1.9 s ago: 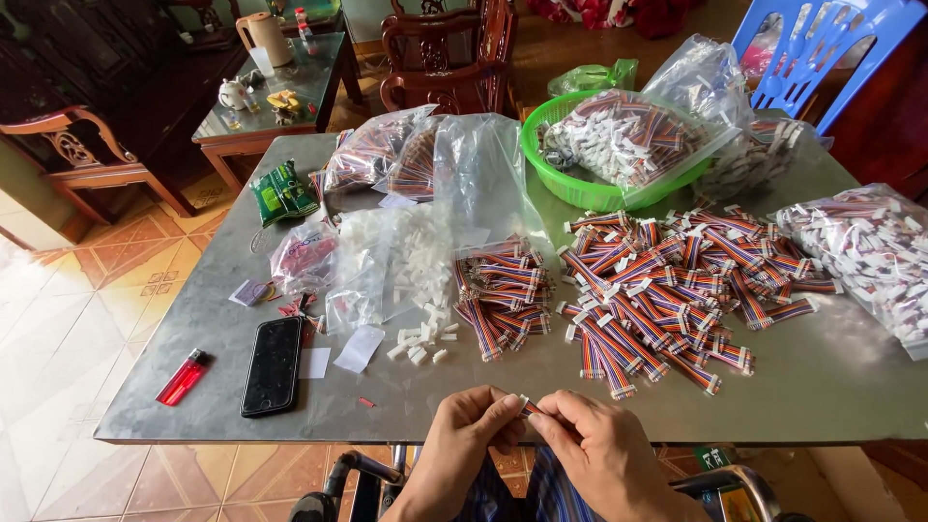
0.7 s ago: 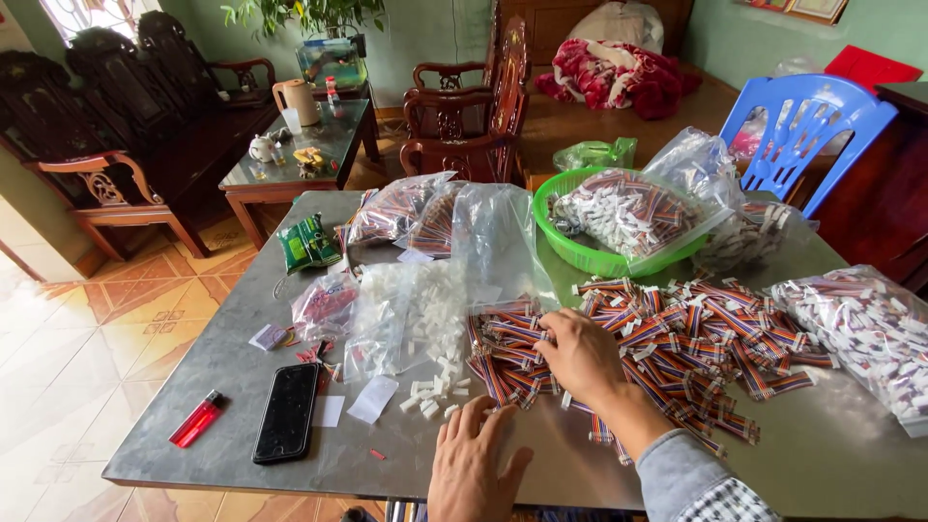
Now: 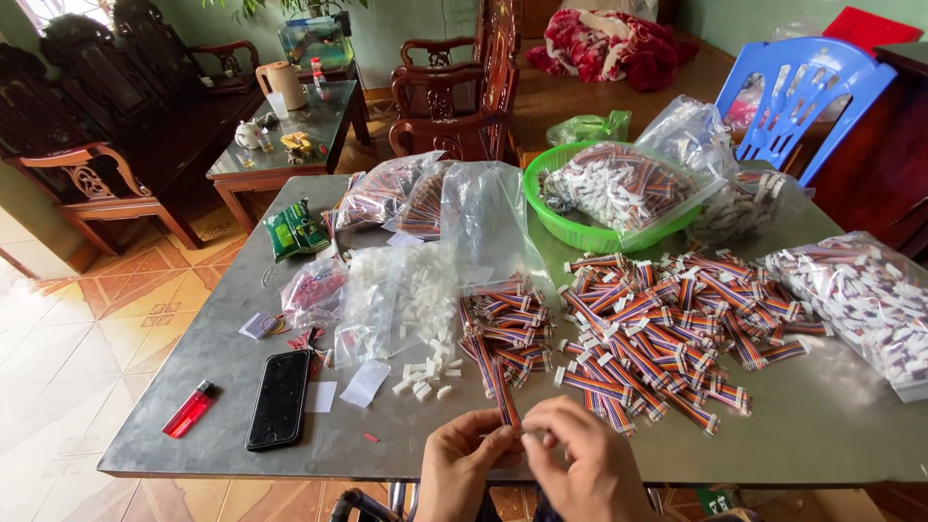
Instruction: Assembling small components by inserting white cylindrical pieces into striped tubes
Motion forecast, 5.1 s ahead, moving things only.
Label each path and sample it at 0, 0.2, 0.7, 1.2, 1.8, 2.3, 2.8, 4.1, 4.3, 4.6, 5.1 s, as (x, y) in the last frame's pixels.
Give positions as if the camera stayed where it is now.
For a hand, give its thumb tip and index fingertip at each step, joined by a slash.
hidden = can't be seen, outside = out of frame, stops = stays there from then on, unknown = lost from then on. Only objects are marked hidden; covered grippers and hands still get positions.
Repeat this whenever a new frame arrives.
striped ribbon cable: (505, 399) (528, 416) (540, 434) (534, 477) (535, 460) (522, 446) (548, 431) (540, 444) stops
left hand: (511, 430)/(515, 419) (528, 454)/(516, 419) (534, 484)/(516, 417) (540, 454)/(527, 454) (542, 462)/(529, 466) (515, 436)/(512, 449) (460, 399)/(453, 406) (521, 435)/(527, 430) (523, 437)/(531, 433) (527, 449)/(535, 435) (524, 444)/(530, 434)
right hand: (530, 435)/(523, 434) (517, 455)/(509, 444) (526, 460)/(527, 462) (525, 465)/(539, 479) (531, 478)/(543, 493) (523, 450)/(520, 462) (552, 434)/(559, 454) (543, 446)/(555, 468) (544, 449)/(561, 474) (548, 452)/(566, 476) (542, 445)/(549, 467)

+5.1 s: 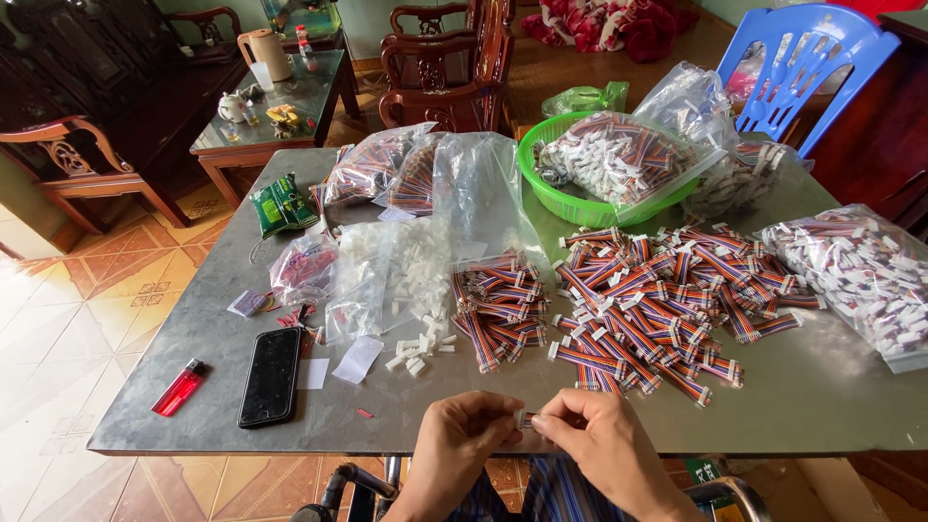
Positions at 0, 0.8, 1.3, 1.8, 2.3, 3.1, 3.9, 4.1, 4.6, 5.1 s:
striped ribbon cable: (534, 421) (537, 419) (527, 414) (527, 413) (562, 389) (617, 352) stops
striped ribbon cable: hidden hidden hidden hidden hidden (510, 359) (533, 415) (523, 435) (526, 440) (509, 414)
left hand: (517, 419)/(524, 409) (511, 413)/(520, 406) (516, 408)/(519, 424) (516, 404)/(518, 419) (508, 362)/(468, 356) (494, 393)/(502, 399) (526, 442)/(527, 452) (518, 415)/(511, 408) (522, 418)/(514, 425) (503, 410)/(498, 407)
right hand: (535, 420)/(542, 441) (527, 424)/(531, 442) (523, 416)/(522, 431) (524, 422)/(525, 438) (576, 352)/(584, 330) (497, 388)/(497, 398) (522, 409)/(524, 414) (510, 422)/(527, 440) (514, 443)/(539, 457) (503, 416)/(501, 430)

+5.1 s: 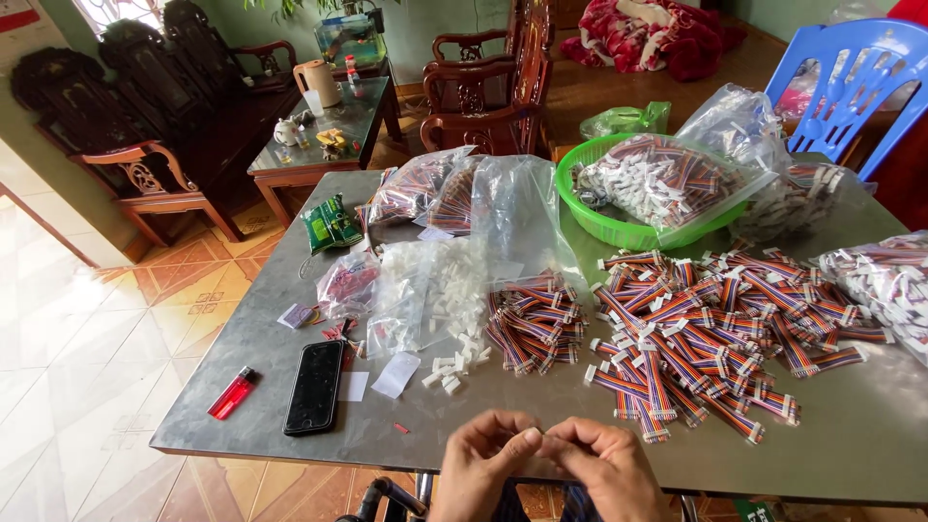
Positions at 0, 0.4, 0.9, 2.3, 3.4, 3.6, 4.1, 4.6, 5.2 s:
striped ribbon cable: (544, 439) (567, 426) (567, 423) (562, 436) (566, 445) (571, 446) (562, 443) (557, 439) (558, 436)
left hand: (538, 436)/(533, 432) (458, 388)/(457, 391) (538, 419)/(537, 430) (543, 430)/(552, 422) (545, 446)/(556, 432) (545, 445)/(555, 429) (547, 441)/(555, 429) (543, 428)/(544, 447) (544, 423)/(545, 440)
right hand: (538, 442)/(536, 456) (569, 430)/(574, 450) (566, 423)/(564, 446) (563, 438)/(572, 462) (563, 441)/(562, 464) (558, 457)/(570, 466) (556, 450)/(557, 463) (553, 441)/(552, 456) (554, 448)/(551, 455)

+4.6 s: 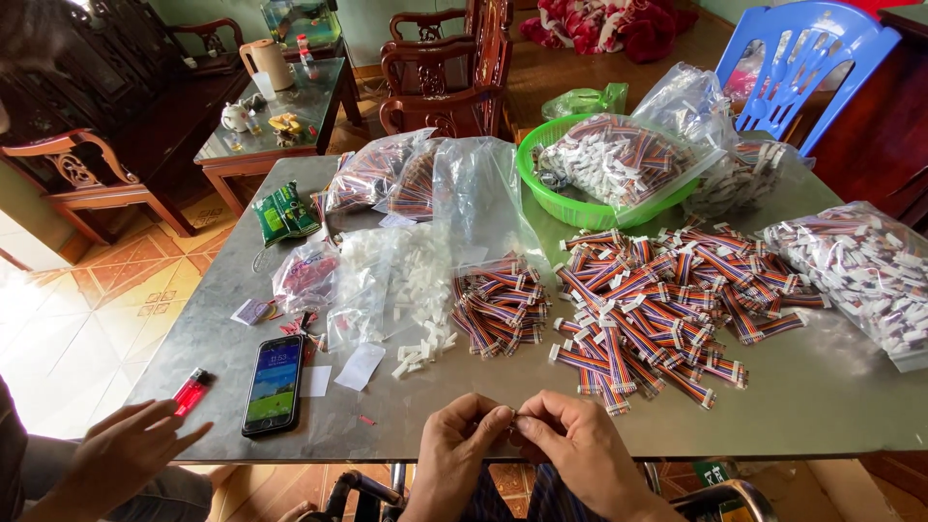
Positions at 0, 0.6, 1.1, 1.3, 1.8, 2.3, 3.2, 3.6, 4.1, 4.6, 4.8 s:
striped ribbon cable: (521, 419) (522, 416) (547, 396) (555, 384) (576, 357) (597, 331) stops
striped ribbon cable: hidden hidden hidden hidden (501, 313) (502, 367) (534, 420) (527, 452) (530, 436) (524, 402) (524, 403)
small white plastic connector: hidden hidden (528, 388) (535, 380) (551, 360) (566, 341) stops
left hand: (507, 409)/(508, 428) (508, 404)/(509, 421) (497, 387)/(500, 394) (496, 393)/(498, 388) (484, 391)/(484, 393) (505, 400)/(506, 408) (534, 454)/(531, 463) (522, 421)/(520, 424) (528, 420)/(516, 430) (450, 387)/(428, 373) (396, 370)/(392, 374)
right hand: (516, 422)/(516, 436) (518, 428)/(515, 435) (534, 401)/(537, 417) (539, 324)/(546, 312) (510, 326)/(512, 339) (498, 398)/(495, 402) (529, 407)/(526, 413) (515, 433)/(518, 446) (527, 438)/(541, 451) (528, 408)/(528, 425) (528, 407)/(534, 426)

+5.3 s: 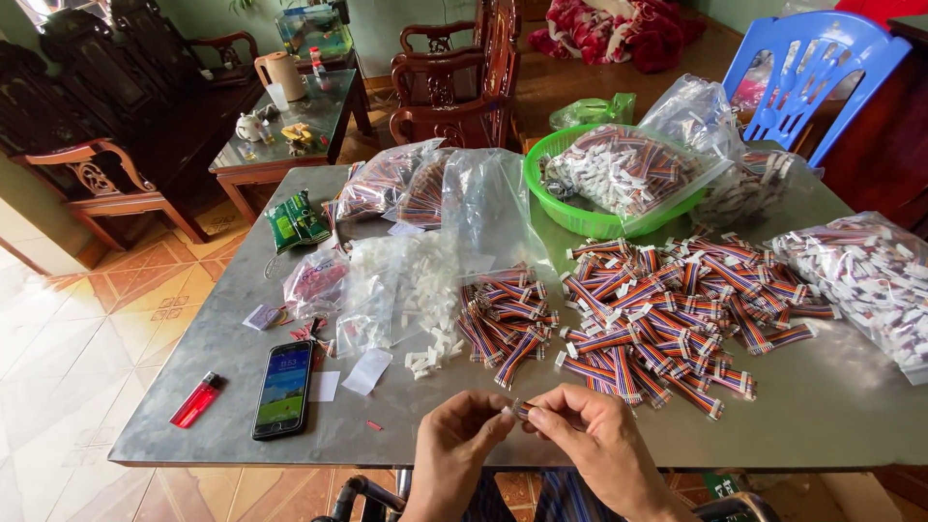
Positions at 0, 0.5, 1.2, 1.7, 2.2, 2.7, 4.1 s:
small white plastic connector: (509, 412) (510, 409) (511, 412) (518, 424) stops
right hand: (531, 411)/(527, 426) (530, 418)/(530, 431) (532, 419)/(534, 434) (534, 424)/(541, 451) (542, 428)/(551, 452) (532, 426)/(538, 448) (526, 433)/(534, 455)

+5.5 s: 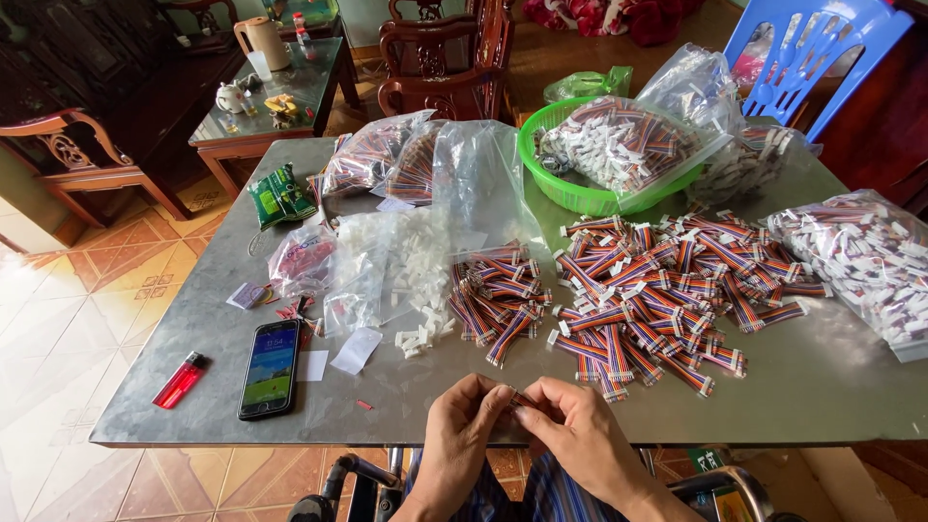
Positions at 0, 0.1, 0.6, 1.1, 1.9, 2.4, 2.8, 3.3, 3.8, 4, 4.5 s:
striped ribbon cable: (523, 402) (523, 401) (519, 398) (519, 394) (572, 366) (579, 355) (585, 346) stops
striped ribbon cable: (506, 338) (506, 338) (506, 338) (506, 338) (518, 347) (525, 353) (531, 361) (531, 390) (523, 426) (528, 429) (533, 416)
small white plastic connector: hidden hidden hidden hidden (553, 360) (555, 346) (557, 335) stops
left hand: (509, 389)/(510, 407) (507, 389)/(508, 409) (504, 384)/(506, 402) (508, 382)/(496, 408) (503, 363)/(487, 367) (492, 362)/(479, 351) (523, 402)/(525, 410) (526, 423)/(527, 433) (522, 407)/(517, 408) (529, 406)/(523, 408) (526, 397)/(514, 409)
right hand: (515, 410)/(514, 423) (516, 411)/(518, 422) (511, 405)/(517, 424) (515, 398)/(526, 426) (567, 372)/(564, 397) (533, 369)/(531, 360) (520, 393)/(514, 396) (520, 400)/(526, 411) (519, 420)/(516, 427) (532, 422)/(534, 433) (529, 418)/(544, 434)

